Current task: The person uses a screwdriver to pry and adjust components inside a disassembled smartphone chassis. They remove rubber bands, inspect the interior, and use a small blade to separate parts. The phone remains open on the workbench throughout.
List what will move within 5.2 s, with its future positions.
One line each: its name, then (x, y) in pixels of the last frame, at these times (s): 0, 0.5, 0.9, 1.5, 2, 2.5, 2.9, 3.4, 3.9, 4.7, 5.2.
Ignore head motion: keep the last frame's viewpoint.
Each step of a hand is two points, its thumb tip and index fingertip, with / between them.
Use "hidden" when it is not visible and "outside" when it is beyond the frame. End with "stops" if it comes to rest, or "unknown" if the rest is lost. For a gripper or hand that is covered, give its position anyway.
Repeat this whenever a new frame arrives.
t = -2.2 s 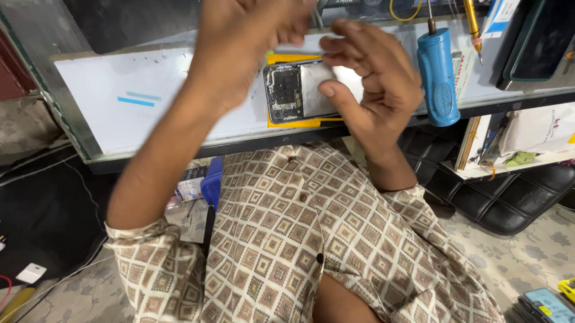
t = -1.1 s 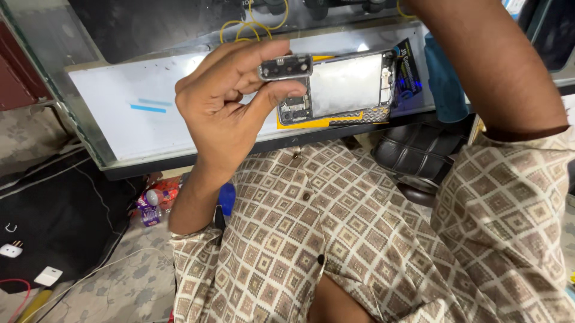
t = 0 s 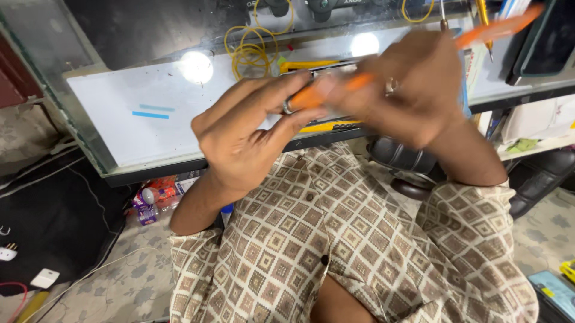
black phone camera lens cover: (296, 97) (286, 89) (299, 75) (299, 82) (317, 98) (321, 107) (319, 87) (333, 110) (336, 100) (331, 91) (329, 93)
orange toothbrush: (418, 58) (445, 43) (422, 48) (397, 79) (385, 89) (414, 59) (390, 96) (368, 116) (351, 102) (327, 118) (319, 122)
left hand: (314, 111)/(296, 70) (282, 98)/(282, 80) (282, 94)/(305, 96) (275, 103)/(297, 107) (305, 121)/(305, 88) (299, 127)/(302, 101) (293, 99)/(303, 75) (322, 129)/(328, 93) (323, 112)/(324, 88) (318, 110)/(318, 86) (317, 110)/(316, 87)
right hand: (341, 54)/(338, 48) (444, 50)/(448, 25) (372, 34)/(377, 19) (369, 73)/(369, 71) (345, 107)/(350, 92) (387, 56)/(389, 56) (398, 100)/(401, 75) (368, 124)/(374, 101) (349, 112)/(358, 99) (337, 118)/(342, 101) (332, 114)/(336, 96)

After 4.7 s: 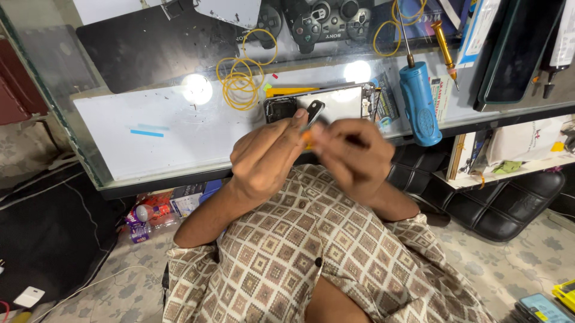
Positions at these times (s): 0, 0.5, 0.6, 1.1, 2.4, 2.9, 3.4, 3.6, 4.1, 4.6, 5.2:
black phone camera lens cover: (312, 114) (310, 116) (309, 115) (308, 122) (308, 125) (307, 125) (303, 129) (302, 127) (284, 115) (292, 124) (218, 116)
orange toothbrush: (310, 137) (303, 147) (319, 126) (323, 118) (315, 144) (303, 168) (309, 163) (306, 154) (360, 126) (322, 120) (312, 50)
left hand: (302, 130)/(299, 110) (301, 130)/(298, 111) (300, 131)/(298, 112) (302, 132)/(297, 117) (301, 143)/(297, 131) (298, 143)/(294, 130) (296, 141)/(291, 130) (297, 142)/(293, 130) (282, 128)/(278, 107) (279, 138)/(279, 114) (220, 132)/(199, 107)
right hand: (319, 137)/(322, 122) (315, 134)/(316, 118) (319, 135)/(318, 118) (320, 133)/(321, 114) (327, 136)/(328, 121) (324, 140)/(326, 123) (323, 137)/(322, 121) (321, 142)/(319, 126) (355, 111)/(364, 95) (341, 106)/(336, 90) (292, 32)/(272, 9)

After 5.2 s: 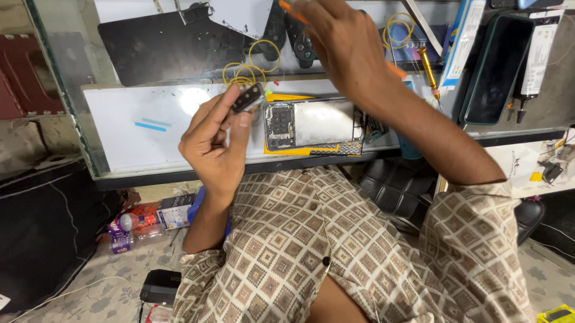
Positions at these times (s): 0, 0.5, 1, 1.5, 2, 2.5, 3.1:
black phone camera lens cover: (246, 98) (290, 103) (302, 118) (295, 126) (293, 139) (288, 137) (286, 136)
orange toothbrush: (341, 39) (358, 44) (358, 44) (358, 44) (358, 44) hidden hidden
left hand: (246, 113)/(231, 87) (288, 121)/(272, 98) (285, 123)/(293, 105) (289, 142)/(277, 123) (277, 142)/(291, 128) (280, 147)/(276, 140) (281, 151)/(275, 127)
right hand: (315, 35)/(301, 12) (319, 103)/(316, 72) (316, 124)/(317, 102) (307, 127)/(307, 104) (297, 131)/(295, 112) (297, 148)/(295, 130) (295, 146)/(296, 125)

